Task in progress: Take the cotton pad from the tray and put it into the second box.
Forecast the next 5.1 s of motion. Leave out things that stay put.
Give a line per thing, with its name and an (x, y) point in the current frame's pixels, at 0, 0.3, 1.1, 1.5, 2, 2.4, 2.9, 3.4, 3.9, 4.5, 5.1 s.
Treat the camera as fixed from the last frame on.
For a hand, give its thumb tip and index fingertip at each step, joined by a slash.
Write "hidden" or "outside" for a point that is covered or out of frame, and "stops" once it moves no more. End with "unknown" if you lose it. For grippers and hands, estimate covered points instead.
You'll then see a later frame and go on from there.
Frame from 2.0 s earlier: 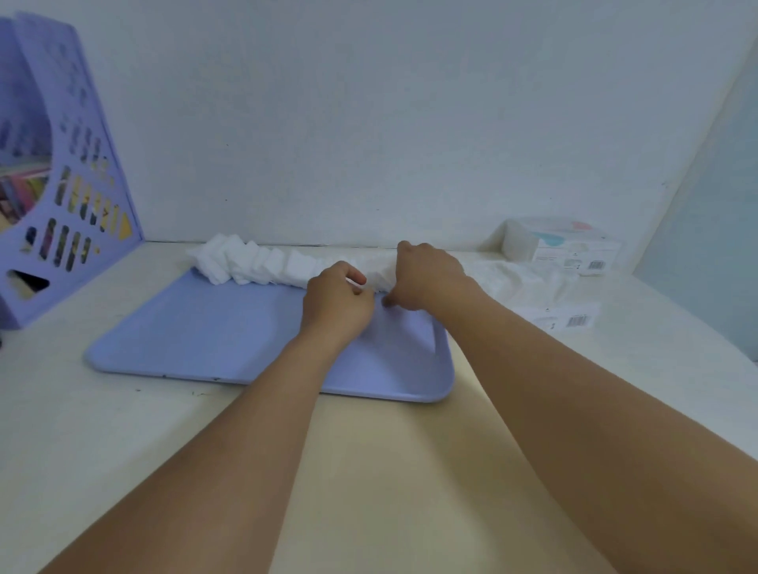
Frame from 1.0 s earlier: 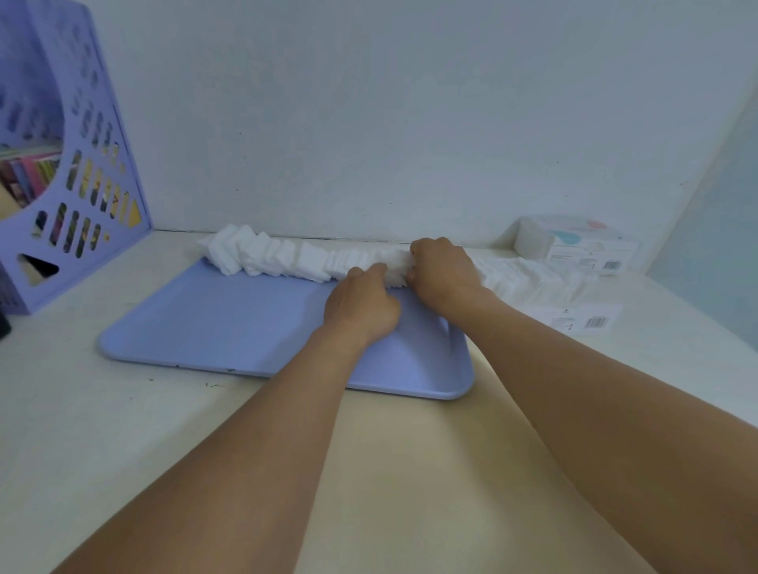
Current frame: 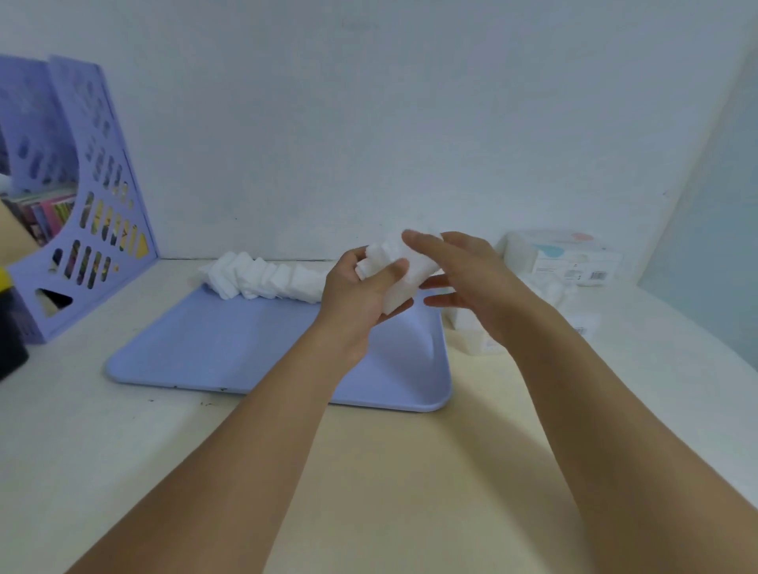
small stack of white cotton pads: (398, 267) (425, 265) (425, 268) (416, 263) (413, 250) (410, 265) (408, 254) (408, 269) (406, 274) stops
left hand: (405, 261)/(390, 252) (408, 260)/(416, 251) (402, 248)/(413, 256) (392, 259)/(401, 262) (383, 263)/(392, 260) (395, 245)/(406, 253) (389, 267)/(395, 263) (402, 268)/(407, 263) (406, 271)/(405, 261) (435, 302)/(422, 266) (417, 287)/(408, 282)
right hand: (405, 239)/(408, 253) (427, 254)/(423, 251) (419, 267)/(413, 260) (422, 270)/(421, 255) (429, 246)/(423, 247) (419, 263)/(422, 266) (444, 238)/(443, 242) (421, 267)/(431, 272) (422, 254)/(426, 234) (422, 212)/(377, 248) (374, 282)/(395, 220)

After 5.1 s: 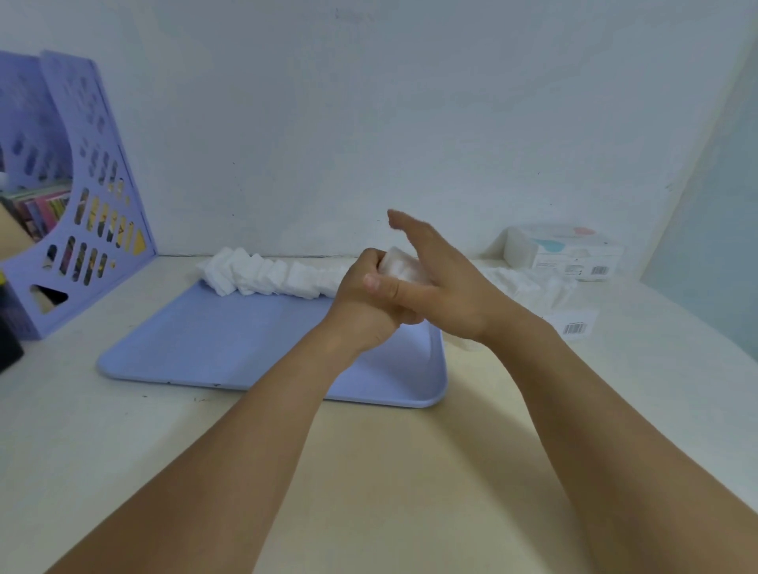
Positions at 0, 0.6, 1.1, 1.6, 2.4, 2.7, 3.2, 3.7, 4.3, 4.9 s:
small stack of white cotton pads: (403, 270) (418, 281) (554, 286) hidden hidden hidden hidden hidden hidden hidden
thick stack of white cotton pads: (330, 279) (330, 279) (330, 279) (330, 279) (330, 279) (330, 279) (330, 279) (331, 277) (343, 285) (381, 267)
left hand: (411, 282)/(403, 277) (403, 279)/(399, 259) (485, 342)/(493, 304) (466, 331)/(484, 310) (430, 285)/(439, 254) (298, 290)/(306, 270) (308, 298)/(311, 277) (312, 297)/(310, 277) (353, 255)/(361, 273) (398, 274)/(399, 262)
right hand: (365, 277)/(389, 214) (389, 263)/(401, 287) (537, 275)/(568, 290) (522, 316)/(555, 296) (523, 251)/(555, 226) (348, 302)/(371, 255) (332, 291)/(357, 275) (363, 280)/(365, 285) (363, 294)/(347, 281) (403, 265)/(423, 234)

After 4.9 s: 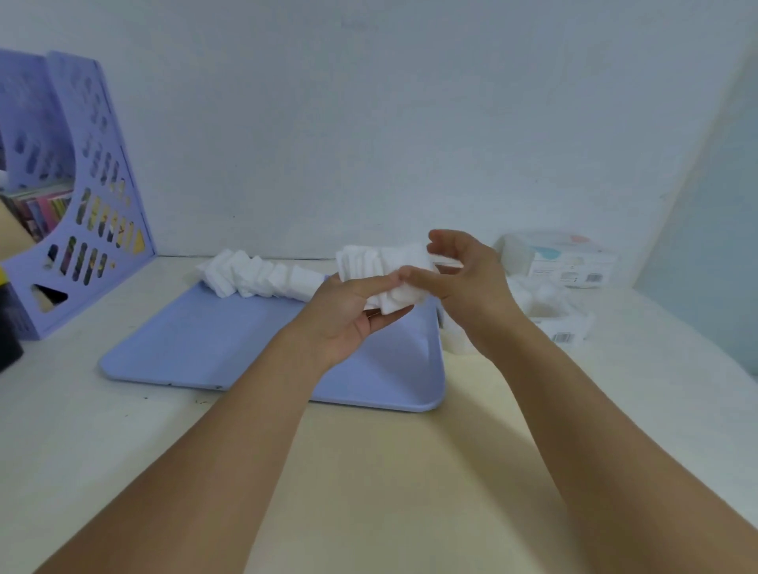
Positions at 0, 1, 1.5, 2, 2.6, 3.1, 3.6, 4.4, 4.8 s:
thick stack of white cotton pads: (383, 272) (389, 272) (391, 270) (388, 267) (391, 264) (400, 266) (399, 272) (408, 274) (405, 269)
left hand: (400, 280)/(401, 267) (399, 269)/(402, 261) (408, 289)/(407, 263) (403, 278)/(402, 262) (402, 274)/(402, 259) (402, 270)/(408, 262) (395, 261)/(410, 262) (393, 265)/(410, 268) (384, 266)/(401, 268)
right hand: (405, 271)/(425, 241) (430, 266)/(434, 273) (429, 266)/(437, 271) (424, 272)/(439, 275) (428, 260)/(444, 271) (430, 260)/(431, 262) (423, 276)/(429, 278) (423, 274)/(418, 259) (423, 269)/(422, 255)

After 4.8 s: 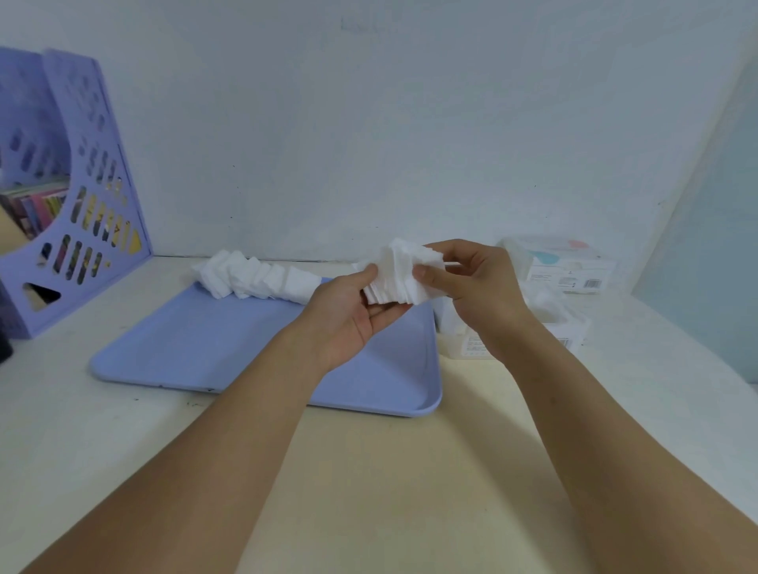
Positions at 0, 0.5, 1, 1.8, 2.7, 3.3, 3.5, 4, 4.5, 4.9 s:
thick stack of white cotton pads: (402, 272) (407, 275) (404, 276) (409, 271) (413, 279) (401, 269) (406, 286) (402, 288) (398, 302) (426, 288)
left hand: (380, 269)/(397, 271) (378, 255)/(398, 263) (368, 264)/(390, 267) (384, 265)/(406, 258) (428, 290)/(428, 283) (391, 233)/(436, 261) (426, 266)/(434, 276) (415, 259)/(438, 270) (436, 319)/(440, 305) (444, 301)/(449, 299)
right hand: (419, 272)/(419, 258) (424, 276)/(419, 262) (424, 280)/(422, 263) (422, 274)/(416, 261) (446, 220)/(417, 227) (377, 307)/(400, 221) (374, 327)/(389, 243) (371, 331)/(387, 229) (393, 348)/(378, 258) (421, 309)/(408, 274)

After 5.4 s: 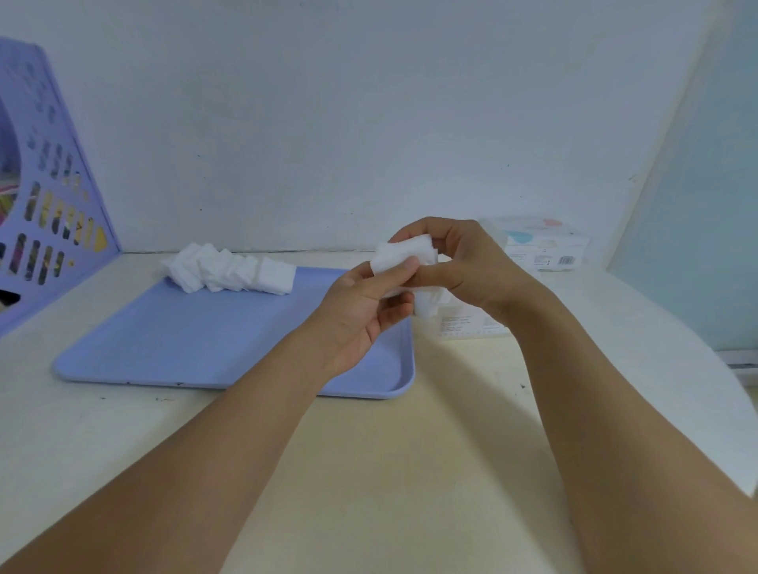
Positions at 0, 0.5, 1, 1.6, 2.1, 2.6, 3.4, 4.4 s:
thick stack of white cotton pads: (405, 263) (509, 221) (489, 279) hidden hidden hidden hidden hidden
loose bunch of white cotton pads: (252, 273) (252, 273) (252, 273) (252, 273) (252, 273) (252, 273) (254, 278) (335, 314)
small clump of white cotton pads: (189, 266) (189, 266) (189, 266) (189, 266) (189, 266) (189, 266) (216, 253) (277, 288)
left hand: (413, 261)/(416, 263) (442, 299)/(423, 254) (447, 326)/(449, 300) (448, 328)/(450, 300) (446, 320)/(446, 286) (211, 262)/(160, 237) (245, 268)/(225, 261) (286, 283)/(268, 284)
right hand: (401, 279)/(396, 249) (500, 211)/(510, 195) (477, 292)/(497, 272) (502, 292)/(506, 278) (476, 297)/(502, 242) (286, 277)/(282, 252) (254, 304)/(271, 285) (343, 330)/(348, 303)

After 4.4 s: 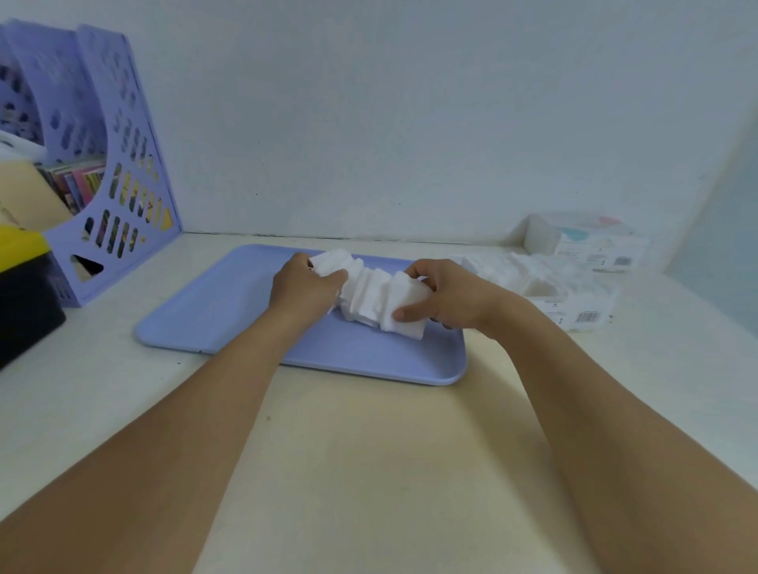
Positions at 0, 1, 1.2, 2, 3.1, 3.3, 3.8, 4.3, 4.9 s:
loose bunch of white cotton pads: (386, 301) (394, 310) (403, 301) (409, 259) (413, 268) (412, 258) (416, 262) (410, 259) (413, 277)
small clump of white cotton pads: (336, 272) (342, 280) (336, 285) (307, 277) stops
left hand: (340, 268)/(322, 268) (358, 281)/(339, 269) (344, 279)/(330, 270) (391, 252)/(397, 253) (401, 257)/(406, 263) (389, 257)/(390, 259) (399, 254)/(412, 259) (391, 254)/(405, 251) (393, 269)/(408, 258)
right hand: (395, 317)/(400, 290) (378, 315)/(390, 297) (389, 304)/(396, 279) (407, 260)/(420, 234) (410, 267)/(413, 221) (458, 218)/(462, 189) (427, 253)/(422, 231) (414, 266)/(417, 235) (417, 286)/(403, 245)

